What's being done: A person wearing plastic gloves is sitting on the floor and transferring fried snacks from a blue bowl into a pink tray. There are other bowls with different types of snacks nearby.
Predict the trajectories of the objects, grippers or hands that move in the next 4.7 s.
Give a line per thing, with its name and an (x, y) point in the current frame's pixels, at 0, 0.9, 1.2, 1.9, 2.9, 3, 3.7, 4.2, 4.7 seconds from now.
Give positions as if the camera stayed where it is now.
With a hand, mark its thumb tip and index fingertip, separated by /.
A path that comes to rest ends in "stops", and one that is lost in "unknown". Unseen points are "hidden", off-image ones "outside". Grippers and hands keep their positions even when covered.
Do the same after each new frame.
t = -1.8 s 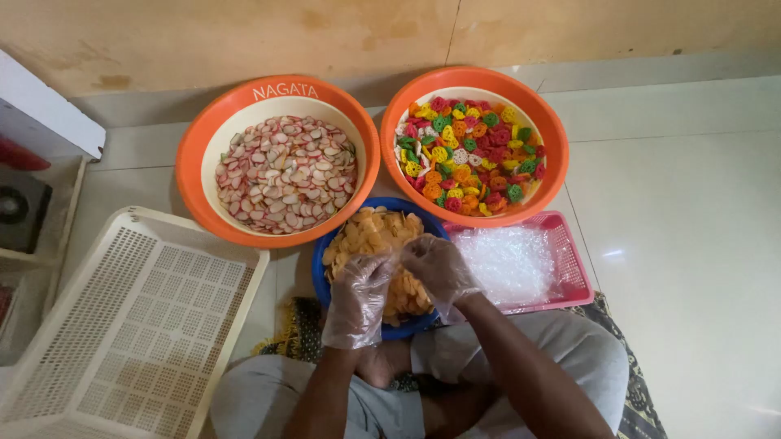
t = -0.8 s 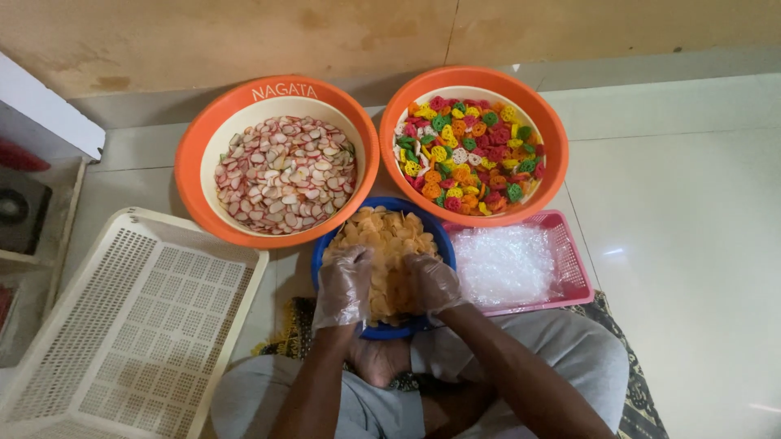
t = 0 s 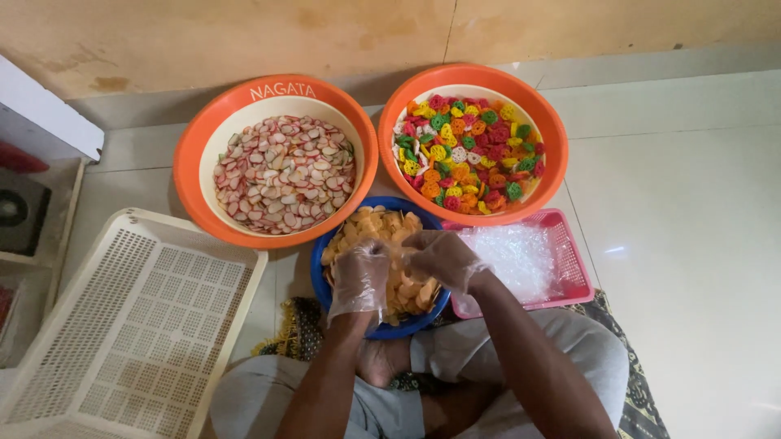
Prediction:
clear plastic bag for orange crackers: (393, 259) (387, 255) (373, 266) (376, 265) (374, 270) (374, 270) (375, 275) (379, 268) (375, 267)
left hand: (378, 248)/(382, 251) (373, 260)/(374, 263) (357, 261)/(360, 263) (361, 258)/(361, 257) (365, 267)/(370, 266) (364, 268)/(370, 266) (363, 265)/(366, 268) (369, 258)/(370, 264) (373, 261)/(376, 266)
right hand: (405, 260)/(400, 249) (408, 233)/(404, 225) (387, 265)/(393, 252) (396, 245)/(396, 232) (375, 260)/(371, 251) (370, 261)/(367, 251) (404, 255)/(414, 268) (406, 257)/(401, 250) (385, 258)/(377, 251)

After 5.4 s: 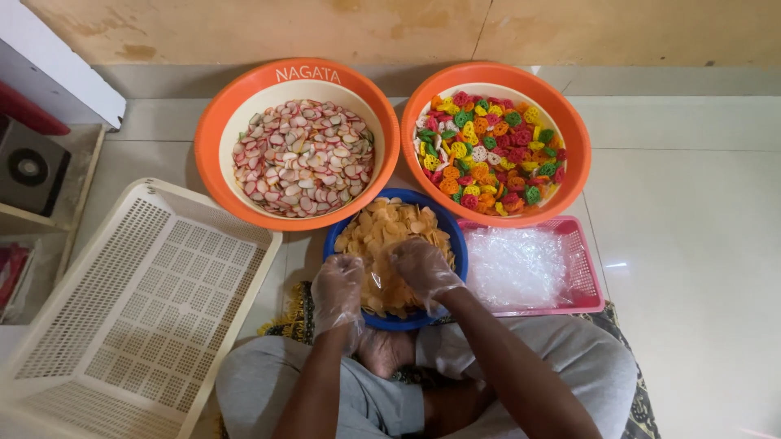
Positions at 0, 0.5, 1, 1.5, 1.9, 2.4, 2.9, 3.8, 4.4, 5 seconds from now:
clear plastic bag for orange crackers: (378, 271) (382, 249) (380, 261) (356, 267) (349, 268) (361, 263) (371, 265) (368, 264) (367, 262) (375, 264)
left hand: (357, 262)/(353, 265) (352, 247)/(373, 244) (344, 239)/(358, 247) (333, 245)/(330, 245) (320, 242)/(330, 246) (336, 247)/(344, 250) (387, 280)/(351, 239) (353, 243)/(356, 245) (351, 243)/(355, 248) (383, 285)/(360, 246)
right hand: (392, 259)/(390, 249) (383, 250)/(380, 245) (420, 259)/(423, 253) (370, 264)/(391, 223) (399, 242)/(396, 245) (413, 248)/(418, 251) (398, 253)/(397, 249) (416, 265)/(419, 238) (420, 259)/(436, 252) (419, 252)/(417, 232)

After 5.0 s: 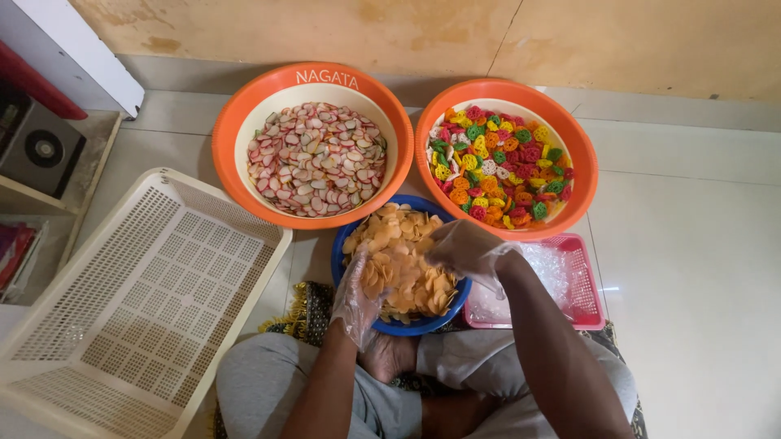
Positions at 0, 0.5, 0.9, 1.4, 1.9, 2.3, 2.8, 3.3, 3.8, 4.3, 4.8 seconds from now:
left hand: (386, 290)/(366, 250) (370, 250)/(374, 258) (370, 258)/(370, 253) (351, 242)/(373, 257) (359, 248)/(363, 243) (360, 255)/(364, 261) (359, 255)/(362, 267) (360, 245)/(373, 251) (359, 251)/(366, 252) (359, 247)/(364, 244) (360, 249)/(363, 244)
right hand: (427, 259)/(426, 239) (408, 255)/(407, 250) (407, 233)/(408, 220) (421, 301)/(428, 266) (422, 274)/(436, 267) (426, 232)/(429, 209) (402, 255)/(398, 246) (419, 249)/(420, 243) (422, 280)/(443, 271) (430, 253)/(436, 270) (428, 282)/(426, 266)

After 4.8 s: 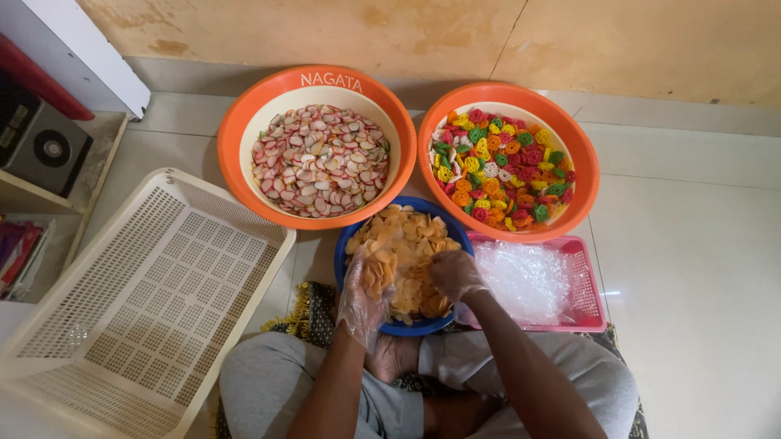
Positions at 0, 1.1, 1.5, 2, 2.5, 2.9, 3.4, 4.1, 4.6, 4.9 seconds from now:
clear plastic bag for orange crackers: (379, 268) (388, 271) (387, 270) (400, 264) (412, 260) (409, 264) (413, 268) (410, 267) (371, 263) (281, 259)
left hand: (361, 251)/(364, 246) (368, 256)/(372, 261) (366, 253)/(372, 257) (368, 248)/(380, 244) (412, 246)/(403, 239) (409, 245)/(396, 238) (424, 258)/(419, 243) (406, 254)/(401, 249) (361, 255)/(357, 246) (268, 252)/(263, 247)
right hand: (429, 284)/(427, 268) (410, 225)/(401, 243) (400, 262)/(412, 233) (419, 251)/(410, 242) (422, 242)/(418, 210) (419, 257)/(419, 236) (419, 254)/(423, 249) (417, 261)/(411, 250) (380, 254)/(378, 247) (287, 250)/(282, 243)

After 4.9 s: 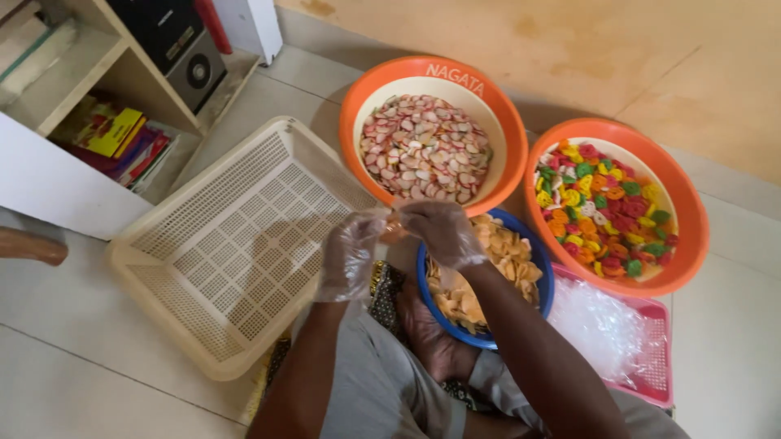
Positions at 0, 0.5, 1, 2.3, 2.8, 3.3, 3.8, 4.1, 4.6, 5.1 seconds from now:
clear plastic bag for orange crackers: (393, 229) (340, 221) (347, 237) (346, 225) (345, 225) (346, 223) (353, 211) (349, 211) (356, 213) (347, 217)
left hand: (382, 220)/(378, 214) (326, 221)/(329, 219) (338, 229)/(337, 229) (352, 227)/(354, 221) (345, 224)/(343, 217) (351, 221)/(350, 218) (351, 201)/(352, 195) (352, 199)/(353, 195) (359, 213)/(355, 189) (348, 205)/(335, 195)
right hand: (403, 223)/(398, 215) (346, 204)/(342, 200) (361, 210)/(364, 215) (448, 233)/(448, 226) (447, 234)/(446, 229) (465, 239)/(463, 232) (475, 243)/(480, 238) (487, 253)/(491, 246) (493, 255)/(496, 249) (493, 259)/(496, 253)

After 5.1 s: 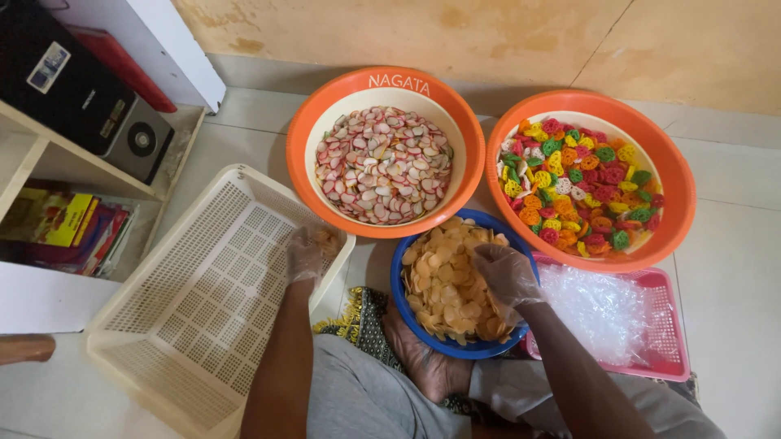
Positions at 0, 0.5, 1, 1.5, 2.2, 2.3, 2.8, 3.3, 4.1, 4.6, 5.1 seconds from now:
empty clear plastic bag: hidden hidden hidden (605, 309) (548, 282) (528, 285) (473, 273) (473, 283) (463, 276) (451, 275) (447, 277)
left hand: (321, 233)/(307, 225) (304, 251)/(280, 224) (458, 277)/(454, 267) (478, 275)/(474, 265) (485, 286)/(472, 264) (485, 283)/(470, 252) (447, 272)/(443, 270) (443, 282)/(444, 286) (421, 269)/(420, 268) (411, 265)/(411, 269) (408, 262)/(412, 268)
right hand: (470, 262)/(473, 254) (500, 255)/(500, 248) (615, 294)/(609, 286) (597, 282)/(600, 281) (609, 273)/(602, 250) (575, 266)/(566, 257) (510, 268)/(505, 274) (503, 274)/(499, 277) (504, 268)/(504, 265) (486, 266)/(483, 272) (490, 270)/(497, 267)

